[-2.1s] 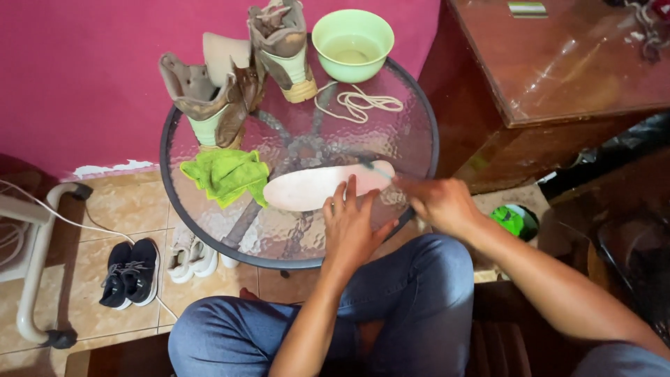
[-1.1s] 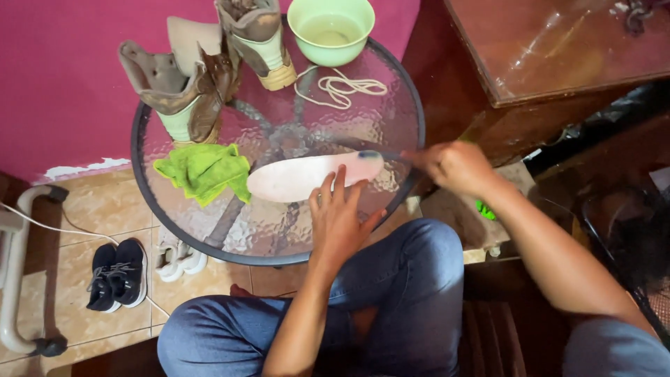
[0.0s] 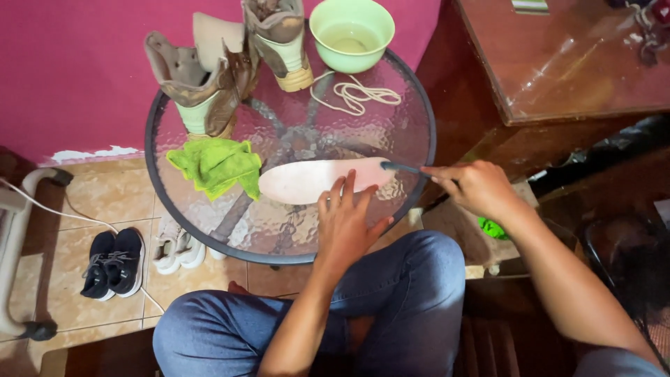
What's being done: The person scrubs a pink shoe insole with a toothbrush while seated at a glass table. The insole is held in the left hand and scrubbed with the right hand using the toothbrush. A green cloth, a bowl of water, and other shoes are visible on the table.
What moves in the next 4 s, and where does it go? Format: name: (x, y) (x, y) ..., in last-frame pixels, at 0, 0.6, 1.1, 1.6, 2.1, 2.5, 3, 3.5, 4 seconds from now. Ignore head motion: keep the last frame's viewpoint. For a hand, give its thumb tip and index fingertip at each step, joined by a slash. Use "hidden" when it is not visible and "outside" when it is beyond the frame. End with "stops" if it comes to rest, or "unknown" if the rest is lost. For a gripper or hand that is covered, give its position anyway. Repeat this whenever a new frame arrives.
pink shoe insole: (326, 179) (324, 179) (348, 174) (352, 172) (362, 165) (362, 167) (366, 170) (367, 173) (360, 169)
blue toothbrush: (412, 170) (402, 183) (408, 166) (408, 168) (379, 184) (358, 200) (358, 217) (360, 218) (357, 212)
left hand: (391, 219)/(373, 187) (389, 220)/(354, 168) (399, 233)/(373, 214) (371, 245)/(374, 231) (337, 227)/(339, 223) (335, 227)/(332, 223) stops
right hand: (435, 180)/(425, 174) (424, 191)/(414, 186) (435, 178)/(423, 170) (427, 177)/(418, 171) (398, 198)/(395, 196) (385, 208)/(382, 208) (386, 215)/(380, 215) (386, 215)/(379, 212) (388, 215)/(383, 216)

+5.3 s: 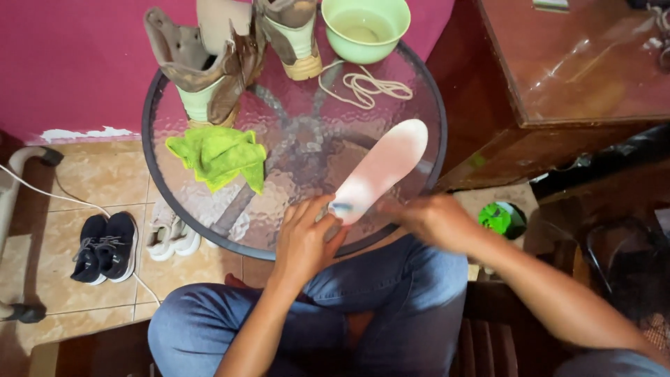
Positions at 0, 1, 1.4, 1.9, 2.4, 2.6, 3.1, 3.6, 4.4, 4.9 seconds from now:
pink shoe insole: (381, 171) (378, 170) (376, 163) (373, 161) (370, 164) (371, 161) (370, 163) (363, 160) (358, 161) (357, 165)
blue toothbrush: (364, 209) (408, 153) (406, 153) (397, 170) (379, 189) (412, 144) (376, 215) (390, 179) (382, 196) (403, 171)
left hand: (346, 227)/(337, 224) (344, 225)/(337, 225) (345, 218)/(339, 219) (346, 218)/(340, 219) (345, 223)/(336, 222) (344, 216)/(336, 218) (342, 219)/(331, 219) (342, 218)/(328, 220) stops
right hand: (405, 207)/(402, 209) (421, 177)/(409, 164) (422, 178)/(408, 172) (413, 186)/(398, 174) (413, 206)/(389, 194) (433, 170)/(429, 177) (420, 210)/(408, 211) (415, 201)/(404, 193) (424, 193)/(398, 183) (428, 188)/(411, 181)

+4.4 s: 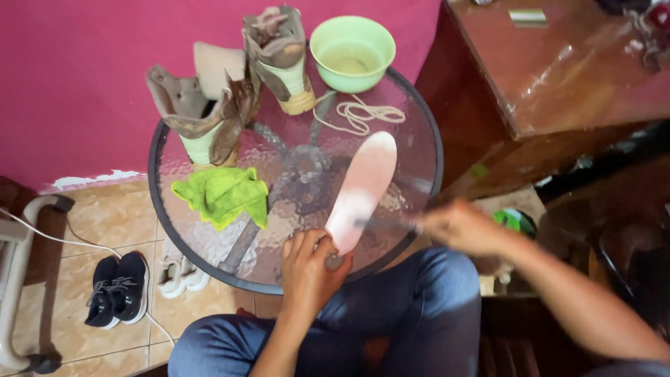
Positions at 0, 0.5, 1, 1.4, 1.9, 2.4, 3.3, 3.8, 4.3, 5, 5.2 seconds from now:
blue toothbrush: (388, 223) (406, 197) (392, 203) (413, 176) (375, 240) (409, 187) (405, 188) (390, 229) (399, 206) (387, 220) (392, 201)
right hand: (430, 217)/(402, 209) (433, 212)/(416, 206) (428, 213)/(419, 210) (439, 196)/(425, 185) (421, 235)/(395, 229) (434, 209)/(414, 197) (433, 207)/(415, 196) (425, 233)/(407, 220) (425, 226)/(410, 218) (422, 225)/(404, 215) (418, 222)/(404, 213)

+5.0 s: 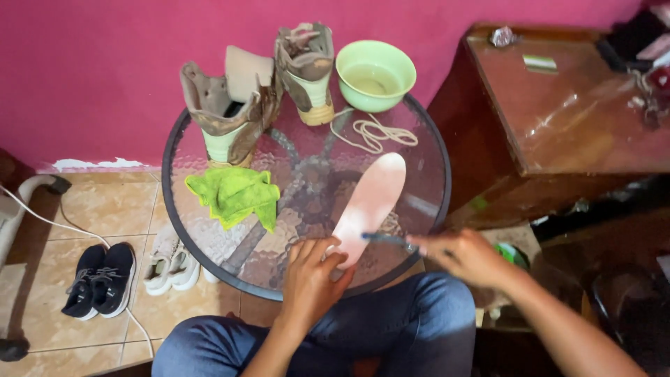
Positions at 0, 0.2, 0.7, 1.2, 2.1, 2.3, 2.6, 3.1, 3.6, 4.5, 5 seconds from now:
blue toothbrush: (394, 240) (400, 222) (397, 224) (382, 233) (409, 202) (370, 248) (382, 240) (401, 206) (384, 238) (404, 225) (399, 226)
right hand: (427, 249)/(412, 237) (424, 246)/(411, 235) (427, 240)/(411, 227) (410, 251)/(394, 237) (431, 228)/(413, 210) (418, 255)/(392, 238) (416, 252)/(393, 234) (428, 232)/(412, 218) (417, 249)/(397, 233) (432, 252)/(412, 237) (431, 242)/(417, 236)

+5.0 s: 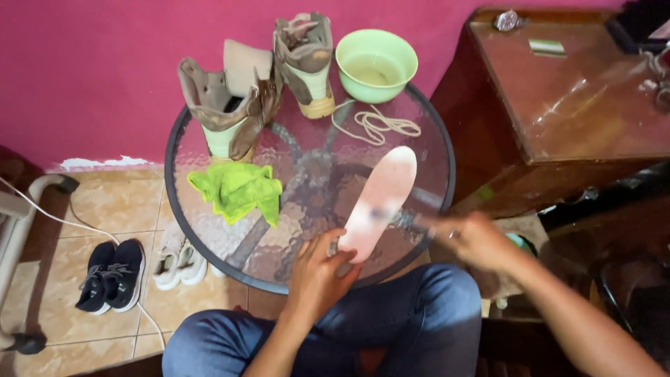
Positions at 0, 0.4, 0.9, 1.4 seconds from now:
blue toothbrush: (403, 219) (432, 188) (402, 211) (414, 194)
right hand: (436, 234)/(421, 228) (450, 217)/(438, 200) (433, 223)/(419, 210) (434, 221)/(418, 205)

